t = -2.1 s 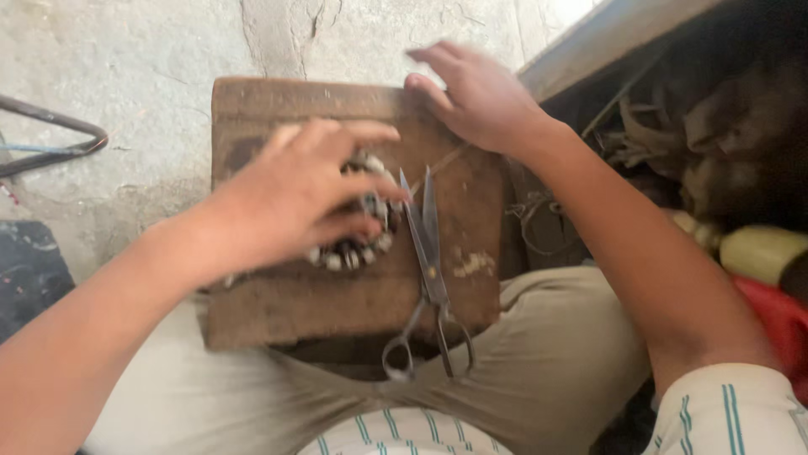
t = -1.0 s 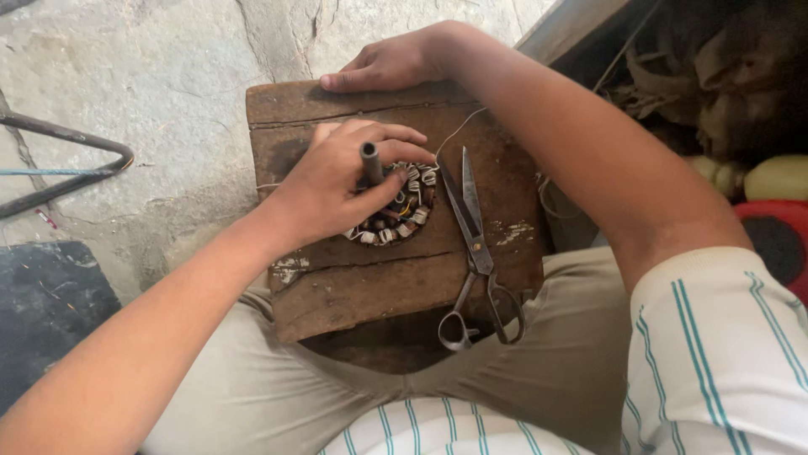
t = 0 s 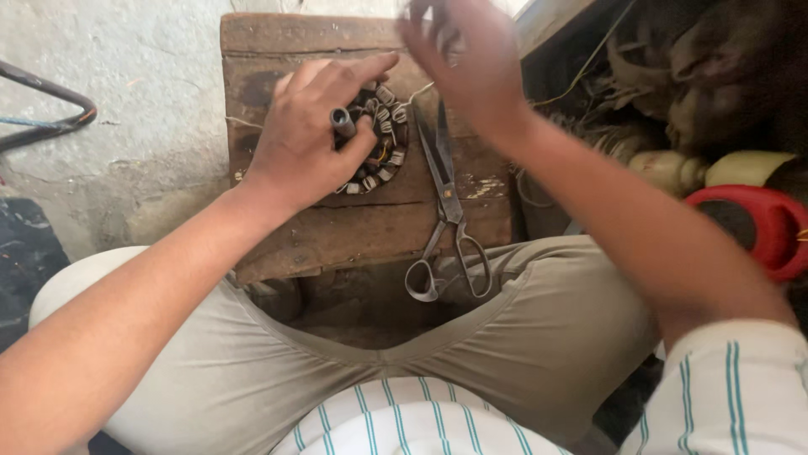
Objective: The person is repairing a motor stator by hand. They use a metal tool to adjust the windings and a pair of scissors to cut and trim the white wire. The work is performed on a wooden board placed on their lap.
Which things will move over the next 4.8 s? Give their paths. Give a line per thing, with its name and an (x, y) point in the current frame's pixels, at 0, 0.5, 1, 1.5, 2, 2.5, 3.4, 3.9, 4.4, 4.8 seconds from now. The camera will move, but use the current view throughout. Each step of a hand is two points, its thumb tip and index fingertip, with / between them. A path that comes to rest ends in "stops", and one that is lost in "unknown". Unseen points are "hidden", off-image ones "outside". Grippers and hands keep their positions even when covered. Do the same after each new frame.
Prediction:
round motor stator with shaft: (353, 139) (364, 196) (345, 189) (325, 179) (327, 191) (334, 190) (343, 193) stops
white string: (423, 90) (453, 118) (431, 102) (409, 93) (411, 103) (414, 108) (425, 109) (412, 110) (424, 109) (425, 110)
left hand: (363, 118)/(390, 72) (373, 192)/(395, 141) (359, 173)/(379, 127) (342, 175)/(360, 119) (346, 178)/(358, 127) (348, 174)/(360, 127) (364, 194)/(368, 131) (362, 197)/(364, 131) (363, 177)/(371, 133) (363, 183)/(374, 136)
right hand: (392, 42)/(405, 30) (436, 178)/(438, 160) (413, 178)/(411, 159) (392, 174)/(387, 153) (385, 184)/(381, 162) (405, 175)/(409, 161) (405, 176)/(403, 162) (415, 159)/(421, 146) (408, 180)/(409, 165) (408, 181)/(407, 166)

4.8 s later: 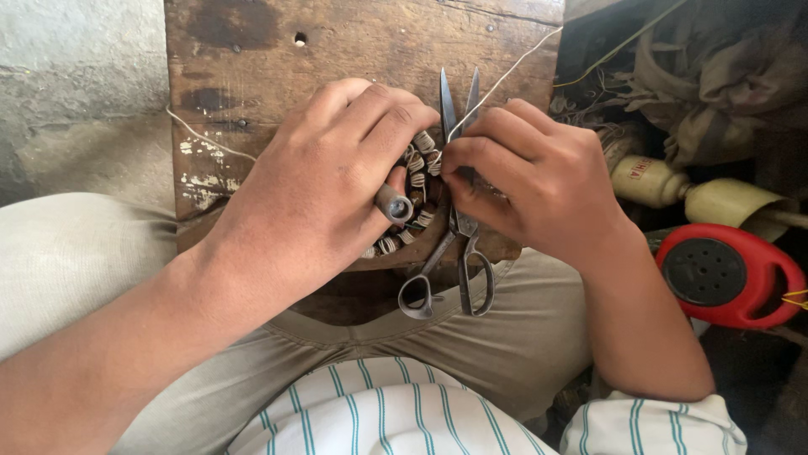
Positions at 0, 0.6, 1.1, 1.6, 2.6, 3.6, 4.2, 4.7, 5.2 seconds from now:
round motor stator with shaft: (377, 192) (378, 196) (379, 196) (380, 196) (375, 198) (374, 202) (382, 181) (363, 165) (367, 163)
white string: (494, 88) (493, 89) (494, 90) (494, 88) (488, 88) (485, 95) (410, 66) (361, 36) (365, 33)
left hand: (394, 174)/(425, 117) (402, 176)/(425, 119) (403, 174)/(425, 117) (405, 175)/(426, 116) (392, 177)/(420, 121) (393, 181)/(416, 124) (420, 190)/(434, 103) (397, 159)/(425, 115) (396, 154)/(412, 106)
right hand: (447, 175)/(456, 160) (450, 172)/(463, 164) (451, 175)/(463, 164) (453, 174)/(463, 161) (435, 182)/(440, 162) (472, 151)/(482, 132) (461, 22)/(453, 2) (451, 131)/(460, 101) (442, 172)/(434, 139)

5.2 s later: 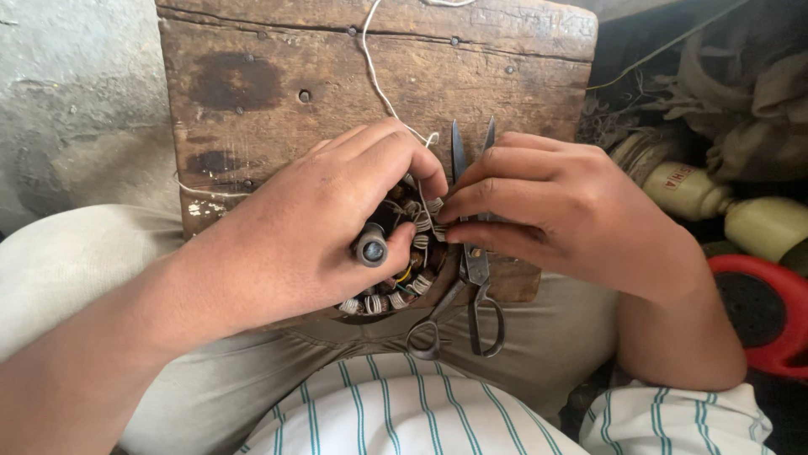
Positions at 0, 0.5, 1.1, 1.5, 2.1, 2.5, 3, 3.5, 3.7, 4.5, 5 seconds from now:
round motor stator with shaft: (379, 248) (384, 247) (420, 249) (398, 234) (392, 225) (390, 224) (380, 225) (389, 248) (391, 249) (382, 246) (396, 288)
white string: (381, 95) (379, 93) (392, 114) (380, 106) (387, 106) (391, 108) (387, 111) (396, 120) (396, 121) (388, 113) (373, 130)
left hand: (409, 236)/(427, 190) (428, 275)/(438, 197) (499, 286)/(516, 276) (454, 252)/(459, 257) (460, 240)/(454, 261) (444, 255)/(450, 253) (426, 256)/(445, 256) (434, 287)/(461, 280) (439, 295)/(466, 282) (450, 270)/(445, 274) (346, 313)/(259, 234)
right hand: (457, 248)/(449, 217) (456, 236)/(452, 218) (470, 218)/(462, 198) (467, 195)/(442, 193) (450, 200)/(423, 139) (436, 199)/(416, 163) (435, 205)/(420, 170) (462, 231)/(505, 192) (463, 229)/(504, 195) (452, 223)/(502, 145) (475, 251)/(454, 241)

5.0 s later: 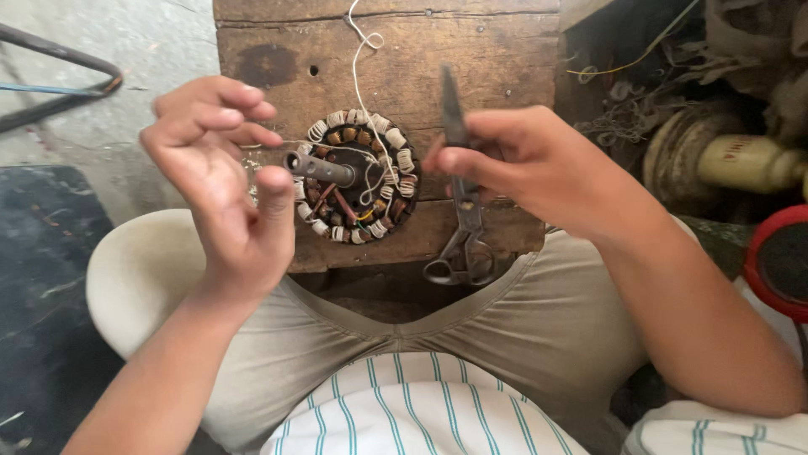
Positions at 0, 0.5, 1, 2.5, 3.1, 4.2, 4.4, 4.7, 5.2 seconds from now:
round motor stator with shaft: (353, 176) (343, 168) (348, 169) (342, 169) (344, 168) (354, 171) (349, 170) (342, 163) (340, 168)
large metal scissors: (465, 200) (514, 303) (478, 319) (473, 307) (473, 307) (489, 201) (486, 183) (478, 170) (485, 172)
left hand: (298, 178)/(235, 121) (348, 189)/(338, 157) (353, 187)/(339, 165) (353, 196)/(333, 167) (357, 199)/(337, 167) (408, 202)/(371, 189) (393, 174)/(360, 177) (360, 130)/(345, 158) (356, 130)/(344, 159)
right hand: (449, 172)/(435, 173) (497, 239)/(496, 245) (444, 261)/(455, 270) (439, 250)/(455, 260) (439, 250)/(459, 259) (437, 182)/(475, 176) (437, 171)/(468, 170) (438, 158)/(464, 158) (466, 150)/(470, 151)

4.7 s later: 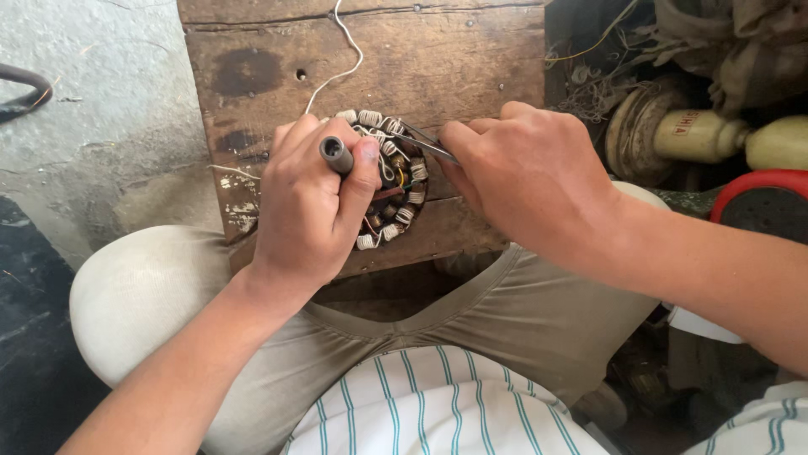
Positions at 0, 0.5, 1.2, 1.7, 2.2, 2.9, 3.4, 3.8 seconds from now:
large metal scissors: (486, 171) (491, 169) (513, 185) (495, 168) (514, 198) (493, 137) (483, 140) (483, 140)
left hand: (376, 143)/(359, 171) (373, 144)/(358, 173) (375, 146)/(360, 173) (372, 142)/(358, 172) (372, 148)/(357, 175) (376, 168)/(361, 178) (375, 170)/(357, 178) (381, 173)/(356, 178)
right hand: (445, 162)/(472, 160) (469, 152)/(475, 153) (430, 157)/(464, 174) (448, 152)/(471, 147) (444, 152)/(467, 181) (462, 60)/(500, 23) (420, 170)/(415, 149) (423, 167)/(424, 143)

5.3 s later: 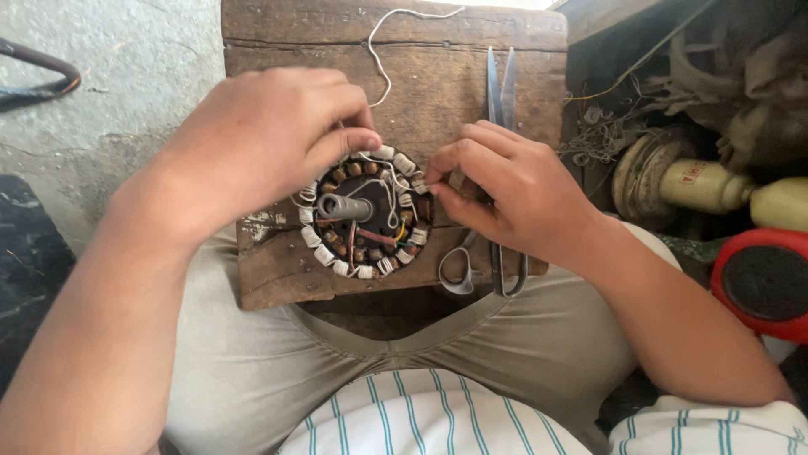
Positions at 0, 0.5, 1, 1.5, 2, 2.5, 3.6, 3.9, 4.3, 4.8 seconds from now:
white string: (383, 96) (342, 95) (351, 106) (358, 120) (355, 128) (353, 123) (346, 134) (343, 130) (344, 117) (344, 115)
left hand: (369, 156)/(348, 134) (356, 181)/(332, 166) (405, 147)/(345, 204) (350, 139)/(332, 221) (348, 146)/(331, 227) (343, 141)/(341, 221) (306, 133)/(345, 207) (308, 138)/(353, 202) (319, 136)/(361, 194) (344, 142)/(340, 105)
right hand: (438, 192)/(441, 173) (441, 191)/(440, 172) (439, 196)/(439, 180) (438, 196)/(436, 180) (436, 196)/(441, 183) (437, 194)/(435, 180) (433, 192)/(433, 175) (436, 203)/(439, 185) (440, 206)/(439, 188) (443, 208)/(442, 193)

